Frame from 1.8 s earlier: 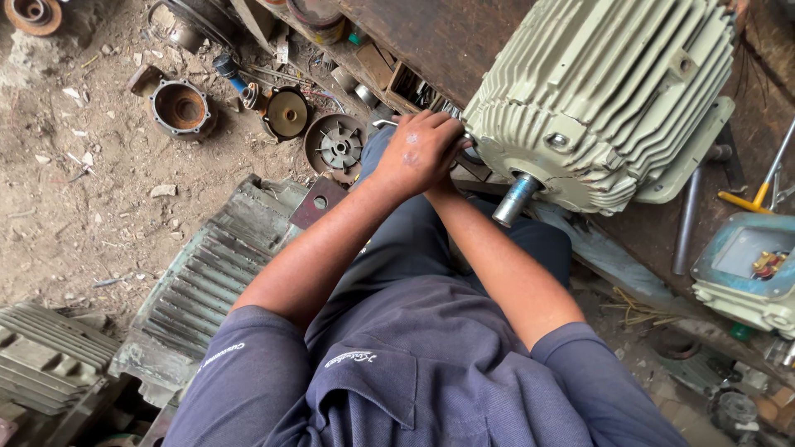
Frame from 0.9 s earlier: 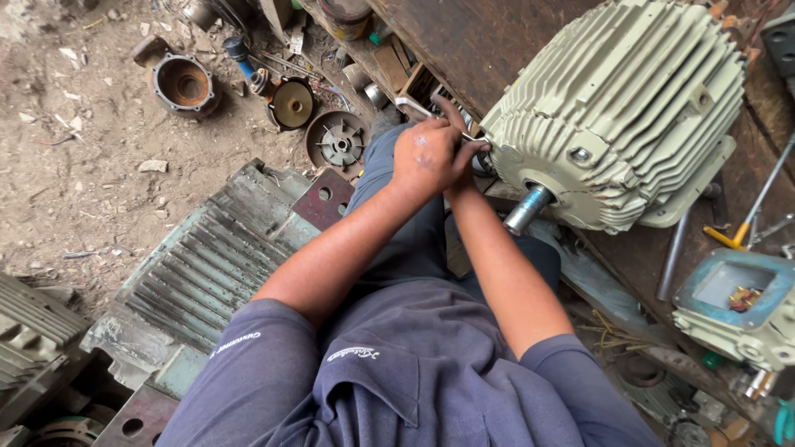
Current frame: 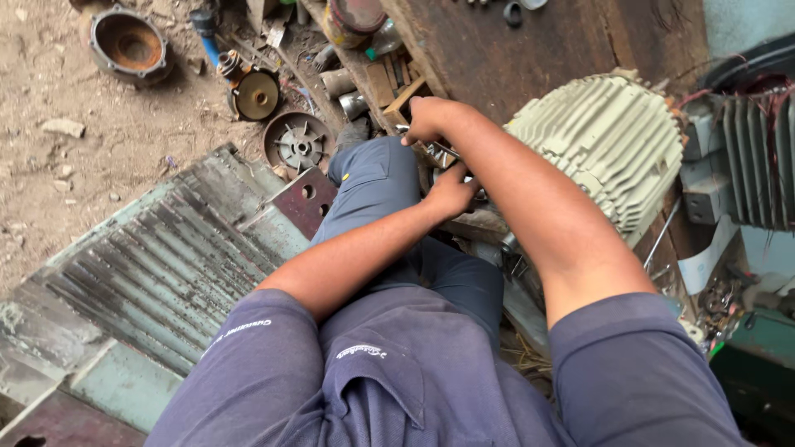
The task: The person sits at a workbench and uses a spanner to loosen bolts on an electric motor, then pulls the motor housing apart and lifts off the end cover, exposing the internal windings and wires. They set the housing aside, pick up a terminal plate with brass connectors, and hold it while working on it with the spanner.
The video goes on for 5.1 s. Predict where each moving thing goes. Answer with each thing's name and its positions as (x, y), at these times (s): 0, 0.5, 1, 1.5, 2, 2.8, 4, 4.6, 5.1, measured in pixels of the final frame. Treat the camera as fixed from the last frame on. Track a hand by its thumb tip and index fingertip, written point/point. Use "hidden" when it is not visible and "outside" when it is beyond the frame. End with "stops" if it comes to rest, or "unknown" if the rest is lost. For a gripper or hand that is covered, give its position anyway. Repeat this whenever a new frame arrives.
silver ring spanner: (437, 148) (462, 112) (532, 193) (522, 192) (445, 124) (508, 137) (448, 111) (459, 125) (485, 139)
left hand: (488, 173)/(484, 161) (491, 170)/(486, 165) (484, 166)/(479, 160) (476, 185)/(470, 177) (488, 165)/(480, 163) (483, 170)/(478, 163) (479, 171)/(469, 161) (478, 174)/(481, 157) (466, 167)/(469, 156)
right hand: (395, 148)/(415, 127) (427, 77)/(436, 92) (569, 226)/(566, 209) (538, 217)/(542, 199) (397, 101)/(409, 85) (516, 122)/(534, 111) (443, 78)/(410, 58) (423, 91)/(432, 67) (482, 110)/(499, 92)

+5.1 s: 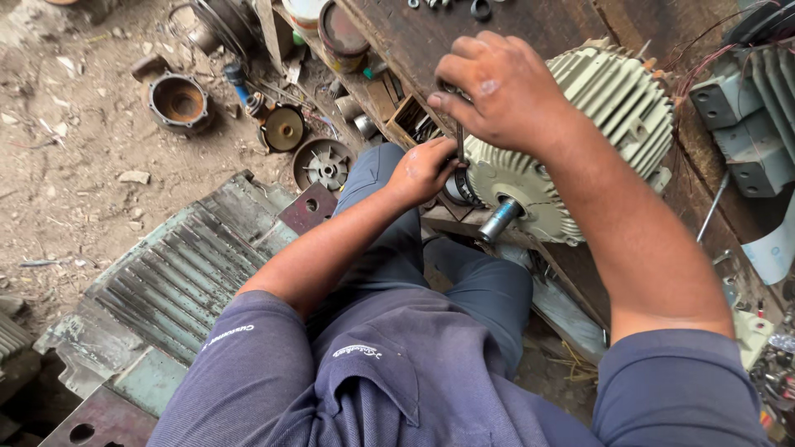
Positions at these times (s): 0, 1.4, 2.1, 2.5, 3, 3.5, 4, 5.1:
silver ring spanner: (458, 132) (473, 144) (475, 146) (491, 202) (516, 291) (642, 311) (644, 288) (644, 288)
steel motor shaft: (501, 220) (501, 220) (501, 220) (501, 220) (501, 220) (501, 220) (466, 197) (463, 194)
left hand: (456, 164)/(457, 152) (440, 156)/(439, 151) (441, 154)/(441, 148) (435, 151)/(437, 146) (404, 210)/(406, 208) (480, 166)/(480, 154) (472, 185)/(473, 214) (470, 189)/(464, 213)
right hand: (434, 102)/(451, 83) (496, 151)/(497, 127) (495, 165)/(502, 137) (497, 175)/(511, 160) (517, 317)/(529, 305) (636, 332)/(641, 338) (583, 297)/(601, 298) (566, 283)/(576, 282)

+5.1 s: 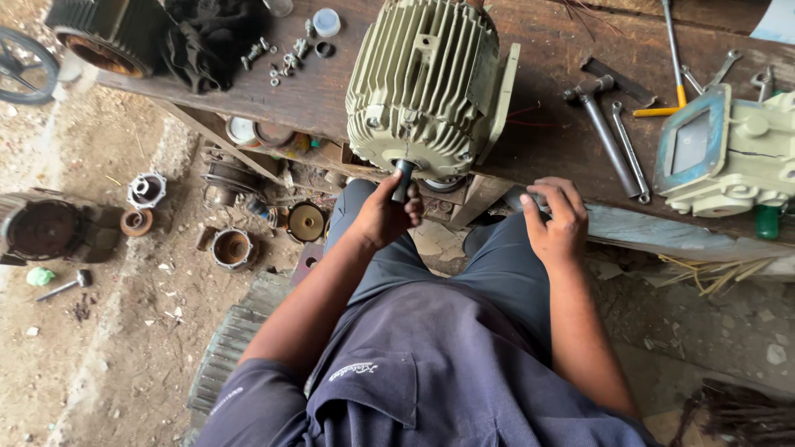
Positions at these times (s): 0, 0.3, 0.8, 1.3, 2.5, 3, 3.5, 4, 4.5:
left hand: (401, 173)/(417, 195) (421, 188)/(391, 186) (405, 171)/(413, 194) (416, 192)/(398, 186) (402, 207)/(400, 180) (390, 196)/(388, 197) (399, 193)/(390, 207) (381, 184)/(392, 197) (407, 192)/(382, 194)
right hand: (525, 195)/(532, 189) (520, 203)/(525, 196) (512, 207)/(517, 200) (508, 211)/(512, 205) outside (524, 440)/(515, 412) (440, 195)/(463, 146) (434, 200)/(446, 160) (434, 200)/(445, 162)

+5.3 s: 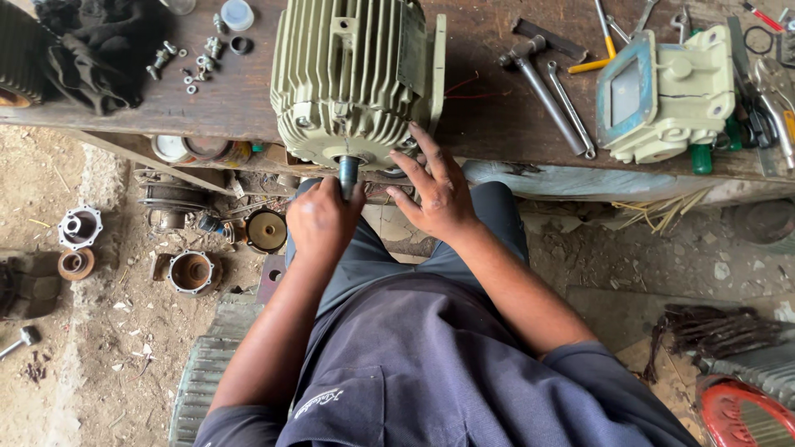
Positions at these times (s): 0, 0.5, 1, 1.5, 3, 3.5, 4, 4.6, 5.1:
left hand: (361, 185)/(338, 200) (351, 177)/(357, 195) (354, 182)/(351, 194) (339, 182)/(339, 189) (361, 180)/(359, 197) (362, 203)/(330, 186) (344, 166)/(361, 194) (367, 180)/(345, 189) (380, 182)/(377, 195)
right hand: (389, 190)/(393, 154) (390, 194)/(394, 159) (390, 197)/(394, 164) (388, 196)/(393, 167) (394, 194)/(398, 173) (395, 193)/(399, 174) (396, 192)/(401, 174) (404, 186)/(409, 172) (408, 181)/(413, 167)

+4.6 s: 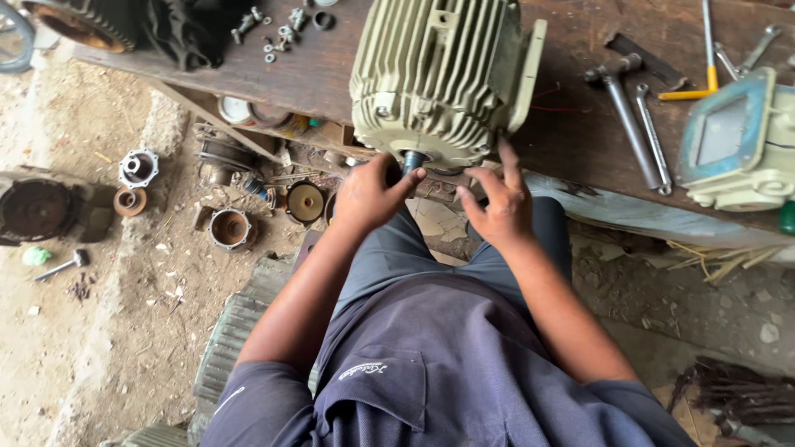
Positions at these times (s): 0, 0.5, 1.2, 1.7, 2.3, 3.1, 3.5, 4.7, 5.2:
left hand: (425, 177)/(400, 181) (435, 180)/(429, 192) (424, 196)/(411, 172) (422, 170)/(433, 186) (423, 182)/(403, 169) (341, 98)/(329, 90) (306, 26)/(314, 11) unknown
right hand: (461, 189)/(469, 176) (466, 185)/(474, 171) (465, 184)/(474, 171) (467, 184)/(476, 170) (466, 183)/(475, 171) (399, 115)/(421, 72) (404, 124)/(429, 86) (410, 127)/(434, 91) (411, 124)/(434, 90)

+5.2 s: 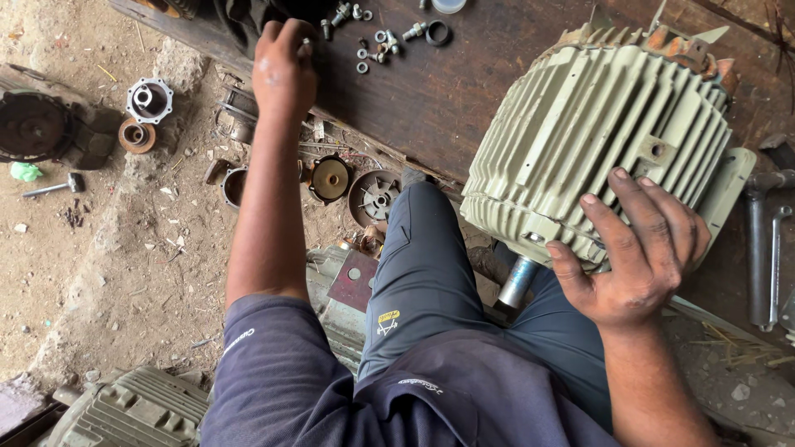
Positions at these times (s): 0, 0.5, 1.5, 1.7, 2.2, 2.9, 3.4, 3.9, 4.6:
black cloth rag: (255, 20) (255, 20) (245, 29) (247, 19) (239, 19) (258, 14) (250, 12) (238, 6) (256, 21)
left hand: (306, 50)/(311, 38) (369, 61)/(359, 44) (327, 34)/(309, 12) (321, 19)/(321, 10) (316, 31)/(316, 16) (299, 47)/(297, 37) (298, 28)/(294, 13) (306, 16)/outside (374, 14)/(378, 8)

